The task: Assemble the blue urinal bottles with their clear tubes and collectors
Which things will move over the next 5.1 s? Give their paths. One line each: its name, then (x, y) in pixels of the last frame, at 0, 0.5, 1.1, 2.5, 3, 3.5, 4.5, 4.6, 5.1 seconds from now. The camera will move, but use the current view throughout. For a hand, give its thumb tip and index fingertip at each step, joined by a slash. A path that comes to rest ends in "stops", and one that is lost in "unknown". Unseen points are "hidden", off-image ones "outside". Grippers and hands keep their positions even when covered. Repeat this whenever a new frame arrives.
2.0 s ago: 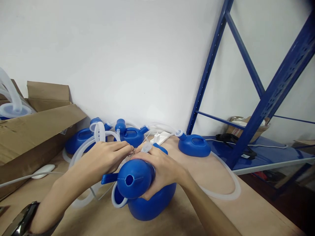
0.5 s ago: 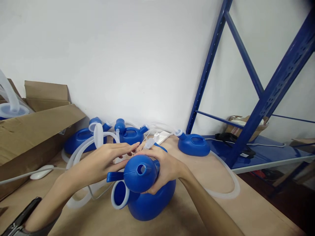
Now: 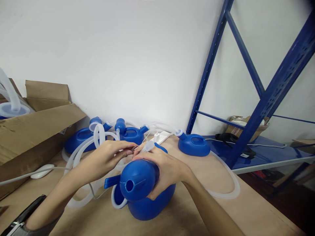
blue collector cup with handle: (138, 180) (134, 176) (132, 181) (139, 169) (147, 145) (143, 150) (143, 147) (143, 146) (141, 150)
blue urinal bottle: (151, 199) (151, 199) (151, 199) (151, 199) (151, 199) (157, 193) (165, 186) stops
coiled clear tube with lid: (89, 149) (89, 150) (91, 147) (93, 142) (86, 161) stops
large white ring: (119, 197) (119, 197) (119, 197) (119, 197) (119, 197) (129, 184) (141, 169) (141, 171) (123, 179)
metal wire hose clamp: (134, 149) (134, 148) (139, 155) (120, 152) hidden hidden hidden hidden hidden
left hand: (132, 149)/(139, 149) (124, 150)/(135, 144) (124, 156)/(138, 154) (117, 150)/(122, 151) (137, 150)/(134, 127) unknown
right hand: (146, 202)/(129, 163) (139, 190)/(131, 158) (138, 188)/(138, 158) (140, 192)/(128, 157) (141, 158)/(139, 137) (140, 154)/(139, 141) unknown

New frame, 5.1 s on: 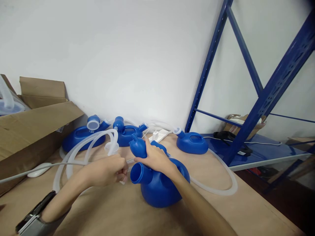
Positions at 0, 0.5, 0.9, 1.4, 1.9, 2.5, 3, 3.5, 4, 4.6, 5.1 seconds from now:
blue collector cup with handle: (139, 148) (151, 137) (150, 141) (155, 140) (150, 141) (148, 134) (151, 140) (161, 131) (155, 135) (154, 137) (164, 134)
large white ring: (121, 177) (109, 209) stops
small white ring: hidden (147, 148) (144, 158) (142, 158) (137, 156) (134, 137) (129, 142) (150, 139) (139, 144) (136, 146) (133, 144)
clear cap with tether: hidden (147, 150) (143, 160) (141, 160) (138, 159) (134, 137) (130, 142) (138, 142) hidden hidden hidden
left hand: (121, 176)/(123, 183) (140, 145)/(139, 139) (136, 144)/(132, 154) (137, 145)/(134, 156) (138, 138)/(135, 152) (142, 147)/(138, 123) (136, 151)/(138, 132) (144, 153)/(142, 133) (138, 151)/(137, 151) (145, 150)/(136, 154) (139, 151)/(131, 157)
right hand: (134, 159)/(141, 141) (148, 136)/(148, 131) (146, 137)/(148, 128) (149, 140)/(159, 125) (146, 146)/(165, 125) (155, 133)/(171, 121) (145, 140)/(163, 127) (168, 121)/(167, 122) (155, 128)/(160, 121) (156, 130)/(158, 126) (163, 127)/(168, 122)

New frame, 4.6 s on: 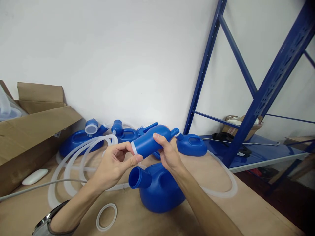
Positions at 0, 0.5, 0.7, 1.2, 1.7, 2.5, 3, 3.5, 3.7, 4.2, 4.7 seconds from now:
blue collector cup with handle: (151, 141) (160, 138) (168, 142) (181, 156) (193, 160) stops
blue urinal bottle: (162, 188) (162, 188) (162, 188) (162, 188) (162, 188) (168, 175) (171, 179) (170, 184) (170, 187) stops
large white ring: (107, 217) (107, 217) (107, 217) (107, 217) (107, 217) (107, 217) (109, 221) (131, 214) (138, 183) (138, 168) (138, 167)
small white ring: (134, 149) (131, 148) hidden hidden hidden hidden (124, 182) (124, 182) (124, 182) hidden hidden
left hand: (143, 154)/(134, 158) (138, 154)/(129, 161) (126, 163)/(122, 167) (123, 173)/(123, 180) (124, 178)/(137, 162) (139, 169)/(140, 157) (107, 221)/(115, 215) (117, 226)/(134, 201) (129, 195)/(143, 172) (139, 179)/(133, 176) (143, 174)/(143, 164)
right hand: (154, 133)/(156, 129) (161, 130)/(166, 125) (162, 139)/(171, 126) (175, 146)/(180, 147) (186, 148)/(195, 160) (154, 181)/(149, 157) (155, 178)/(155, 163) (154, 186)/(151, 171) (154, 191)/(148, 174) stops

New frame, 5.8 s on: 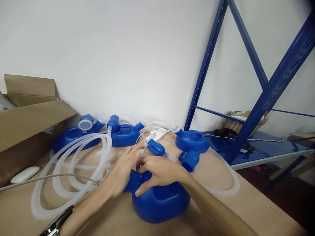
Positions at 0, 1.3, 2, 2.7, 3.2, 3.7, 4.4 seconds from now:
blue collector cup with handle: (190, 160) (190, 160) (186, 159) (150, 149) (145, 151) (142, 150) (135, 153)
blue urinal bottle: (160, 196) (169, 196) stops
small white ring: hidden (120, 181) (125, 156) (134, 148) (133, 154) (123, 156) (117, 155)
left hand: (138, 150)/(145, 147) (119, 194)/(125, 178) (129, 158)/(131, 151) (137, 152)/(139, 137) (138, 159)/(137, 141) (135, 165)/(138, 139) (103, 165)/(124, 126)
right hand: (135, 197)/(147, 182) (148, 187)/(145, 173) (193, 174)/(182, 157) (146, 164)/(142, 135) (136, 168)/(140, 133) (145, 163)/(146, 135) (134, 164)/(138, 137)

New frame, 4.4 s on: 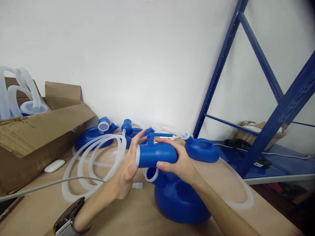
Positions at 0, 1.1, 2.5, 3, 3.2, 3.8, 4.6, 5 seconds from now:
blue collector cup with handle: (157, 155) (160, 151) (162, 150) (167, 153) (170, 154) (170, 158) (157, 166) (154, 163)
small white ring: (138, 156) (146, 150) (149, 148) (153, 155) (154, 157) hidden hidden hidden
clear cap with tether: hidden (147, 167) (145, 148) (150, 155) (152, 157) (155, 162) (137, 173) (136, 175)
left hand: (134, 162)/(144, 131) (149, 169)/(147, 170) (148, 152)/(145, 138) (150, 163)/(156, 143) (152, 165)/(159, 144) (160, 183)/(161, 143) (148, 147)/(140, 162) (144, 147)/(142, 159)
right hand: (153, 165)/(154, 142) (159, 149)/(159, 141) (162, 155)/(160, 140) (164, 160)/(162, 142) (166, 161)/(163, 142) (173, 167)/(165, 144) (154, 180)/(154, 150) (154, 165)/(167, 140)

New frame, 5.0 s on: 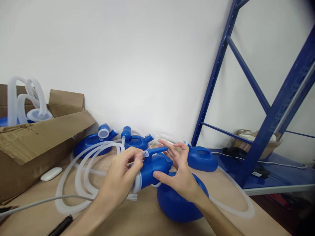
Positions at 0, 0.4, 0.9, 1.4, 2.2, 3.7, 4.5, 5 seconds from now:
blue collector cup with handle: (154, 170) (160, 179) (161, 180) (159, 178) (161, 173) (145, 170) stops
blue urinal bottle: (181, 199) (181, 199) (181, 199) (181, 199) (181, 199) (180, 198) (176, 196) (175, 197)
coiled clear tube with lid: (90, 173) (90, 173) (90, 173) (90, 173) (90, 173) (90, 176) (109, 171) (103, 177)
clear cap with tether: (136, 182) (148, 194) (150, 196) (148, 190) (147, 180) (138, 177) stops
left hand: (144, 154)/(142, 166) (154, 163)/(152, 177) (154, 166)/(153, 178) (151, 165)/(151, 174) (158, 186)/(162, 159) (108, 167)/(123, 150) (128, 150)/(134, 142) (127, 154)/(135, 146)
right hand: (154, 172)/(165, 147) (155, 166)/(152, 157) (160, 161)/(156, 161) (161, 164)/(160, 161) (163, 165)/(162, 154) (177, 199)/(162, 172) (172, 196)/(160, 169) (171, 196)/(160, 170)

